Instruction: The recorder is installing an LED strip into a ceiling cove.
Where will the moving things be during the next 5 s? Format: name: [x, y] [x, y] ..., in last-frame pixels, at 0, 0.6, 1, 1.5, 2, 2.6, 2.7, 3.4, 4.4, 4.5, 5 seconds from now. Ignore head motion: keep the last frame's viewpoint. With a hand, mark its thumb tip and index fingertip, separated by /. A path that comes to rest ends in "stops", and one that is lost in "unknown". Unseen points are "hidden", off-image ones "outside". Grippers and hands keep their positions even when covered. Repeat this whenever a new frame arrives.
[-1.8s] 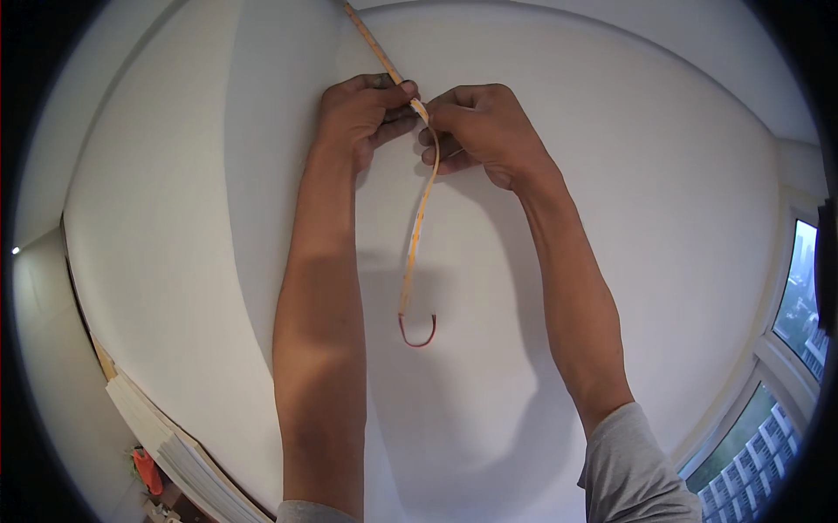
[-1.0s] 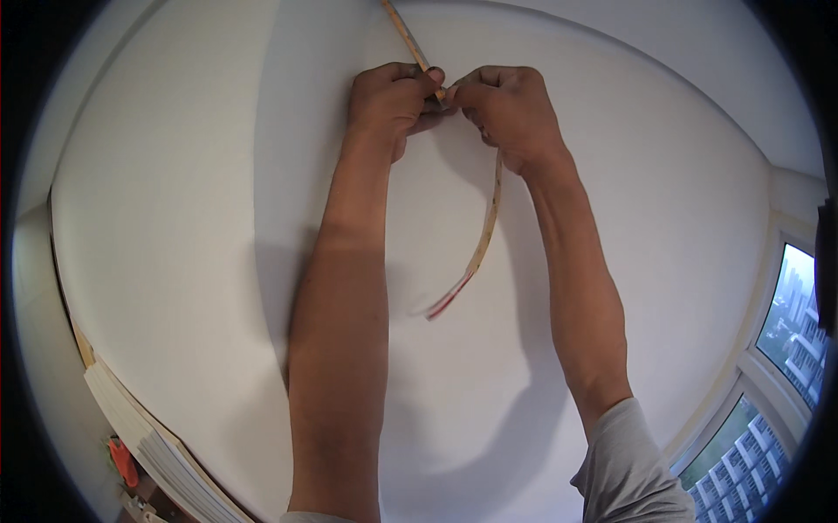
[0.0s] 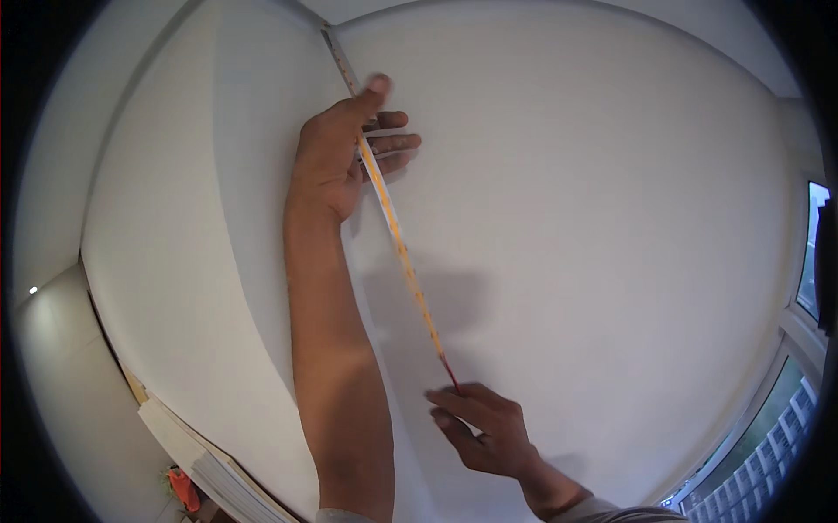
yellow LED strip with red lead wires: [381, 190] [331, 158] [345, 106] [298, 98] [162, 83] [116, 77] [115, 81] [106, 50] [133, 79] [131, 83] [110, 80]
left hand: [390, 89]/[393, 106] [400, 83]/[377, 84] [409, 54]/[404, 53] [366, 34]/[371, 36] outside outside outside outside outside outside outside
right hand: [445, 417]/[434, 395] [531, 328]/[530, 319] [437, 75]/[433, 64] [394, 54]/[386, 36] [333, 35]/[317, 38] [339, 24]/[324, 21] [344, 26]/[324, 22] [346, 14]/[329, 7] [349, 14]/[330, 3] [352, 10]/outside outside

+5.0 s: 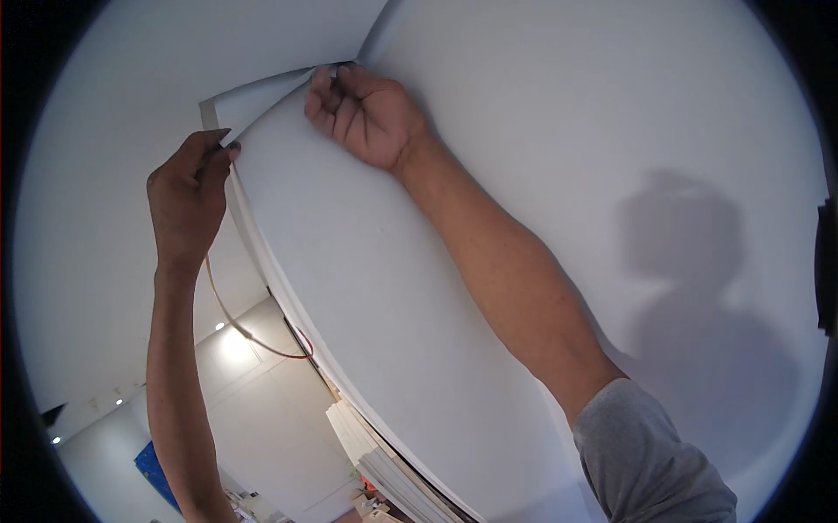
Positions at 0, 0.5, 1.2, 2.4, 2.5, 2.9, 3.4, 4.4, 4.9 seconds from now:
yellow LED strip with red lead wires: [209, 268] [205, 252] [192, 239] [206, 239] [206, 236] [197, 245] [230, 295] [505, 142] [482, 112]
left hand: [226, 148]/[225, 143] [221, 149]/[226, 140] [200, 144]/[202, 135] [221, 129]/[224, 120] [224, 124]/[226, 116] [213, 131]/[215, 121] [264, 174]/[265, 164] [424, 159]/[450, 157] [457, 96]/[477, 92]
right hand: [345, 67]/[336, 65] [353, 58]/[351, 52] [325, 126]/[320, 95] [350, 115]/[355, 108] [354, 118]/[357, 112] [359, 113]/[367, 96] [392, 115]/[396, 106] [447, 113]/[452, 139] [475, 122]/[498, 105]

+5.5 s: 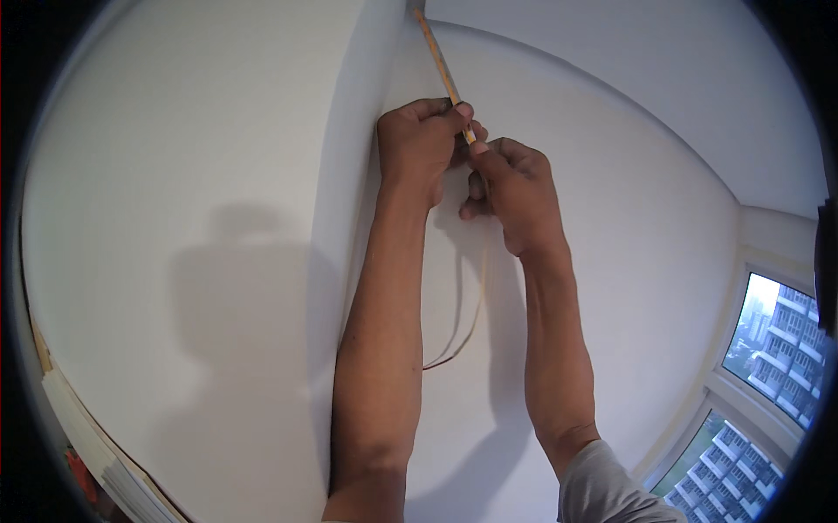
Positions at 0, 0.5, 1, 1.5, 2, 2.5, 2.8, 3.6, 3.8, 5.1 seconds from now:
yellow LED strip with red lead wires: [470, 136] [478, 139] [479, 220] [483, 212] [468, 188] [446, 192] [448, 204] [449, 191] stops
left hand: [470, 106]/[467, 114] [469, 104]/[469, 109] [465, 103]/[458, 107] [462, 106]/[460, 110] [458, 113]/[457, 115] [447, 121]/[449, 129] stops
right hand: [477, 143]/[468, 167] [492, 154]/[496, 159] [478, 160]/[476, 141] [472, 154]/[468, 170] [471, 132]/[482, 149] [430, 25]/[428, 43] [421, 31]/[420, 44] [453, 35]/[438, 58] [440, 44]/[432, 62] [436, 48]/[427, 64]

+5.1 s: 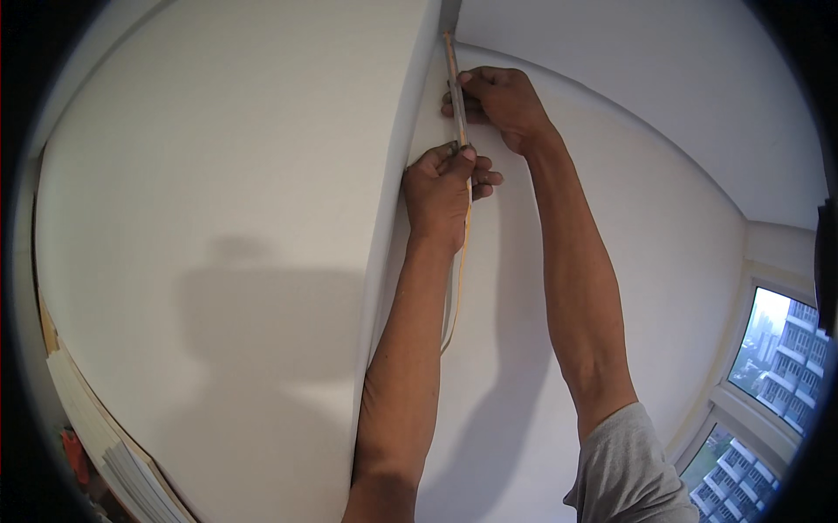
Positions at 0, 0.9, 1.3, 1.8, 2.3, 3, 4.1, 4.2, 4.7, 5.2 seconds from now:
yellow LED strip with red lead wires: [469, 203] [464, 199] [470, 246] [452, 192] [362, 42] outside outside outside outside outside
left hand: [477, 144]/[472, 151] [454, 139]/[474, 141] [495, 135]/[468, 128] [464, 71]/[439, 70] outside outside outside outside outside outside
right hand: [463, 73]/[453, 87] [456, 64]/[450, 82] [453, 64]/[444, 80] [450, 53]/[431, 65] [444, 46]/[447, 43] [468, 42]/[476, 41] [448, 44]/[457, 48] [448, 44]/[458, 45] [453, 25]/[464, 20] [445, 32]/[457, 32]

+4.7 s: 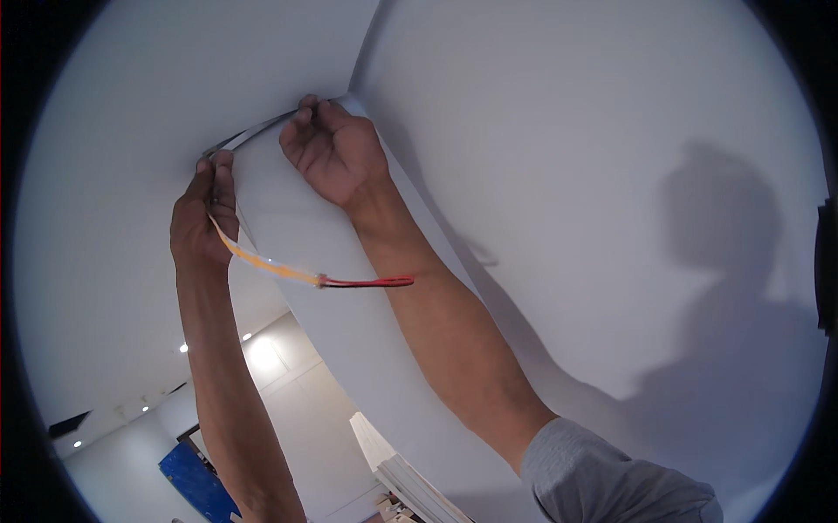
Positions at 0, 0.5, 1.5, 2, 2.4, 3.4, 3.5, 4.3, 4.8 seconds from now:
yellow LED strip with red lead wires: [228, 242] [232, 276] [263, 249] [262, 245] [251, 252] [265, 249] [265, 249] [275, 267] [271, 258]
left hand: [202, 165]/[213, 159] [202, 183]/[214, 172] [215, 169]/[222, 171] [213, 156]/[218, 157] [210, 157]/[212, 159] [222, 152]/[226, 152] [222, 154]/[228, 154] [223, 161]/[230, 157] [224, 157]/[230, 167]
right hand: [326, 100]/[313, 102] [335, 105]/[331, 101] [349, 84]/[348, 85] [352, 82]/[349, 80] [329, 184]/[310, 182] [349, 109]/[334, 102] [338, 103]/[327, 99] [261, 157]/[251, 135] [291, 152]/[298, 136]

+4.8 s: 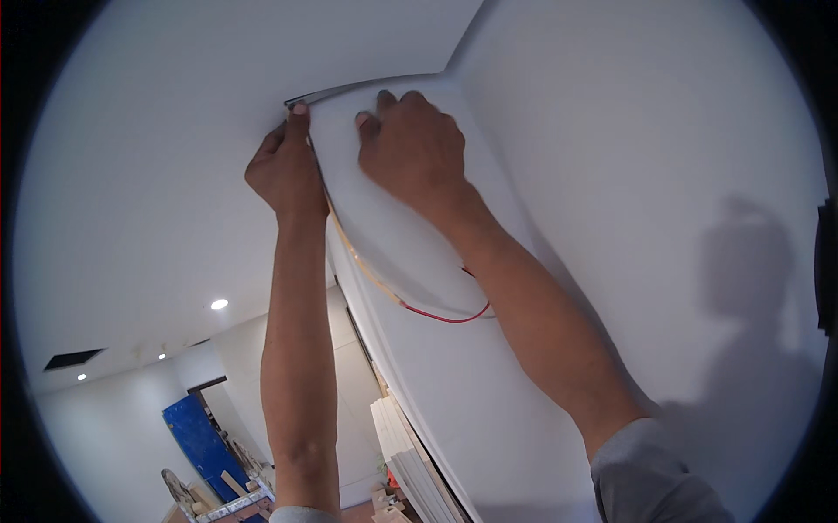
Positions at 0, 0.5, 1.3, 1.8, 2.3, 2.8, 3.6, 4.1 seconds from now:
yellow LED strip with red lead wires: [334, 220] [334, 224] [330, 228] [326, 256] [321, 271] [332, 247] [302, 281] [305, 280]
left hand: [302, 106]/[305, 119] [301, 107]/[299, 119] [293, 110]/[295, 119] [314, 135]/[292, 126] [315, 141]/[286, 113] [327, 143]/[312, 118] [335, 102]/[331, 92] [320, 81]/[339, 84]
right hand: [377, 112]/[385, 98] [437, 83]/[437, 79] [396, 87]/[384, 84] [380, 84]/[354, 88] [391, 83]/[364, 81] [395, 74]/[358, 79] [391, 77]/[363, 68] [388, 85]/[363, 81]

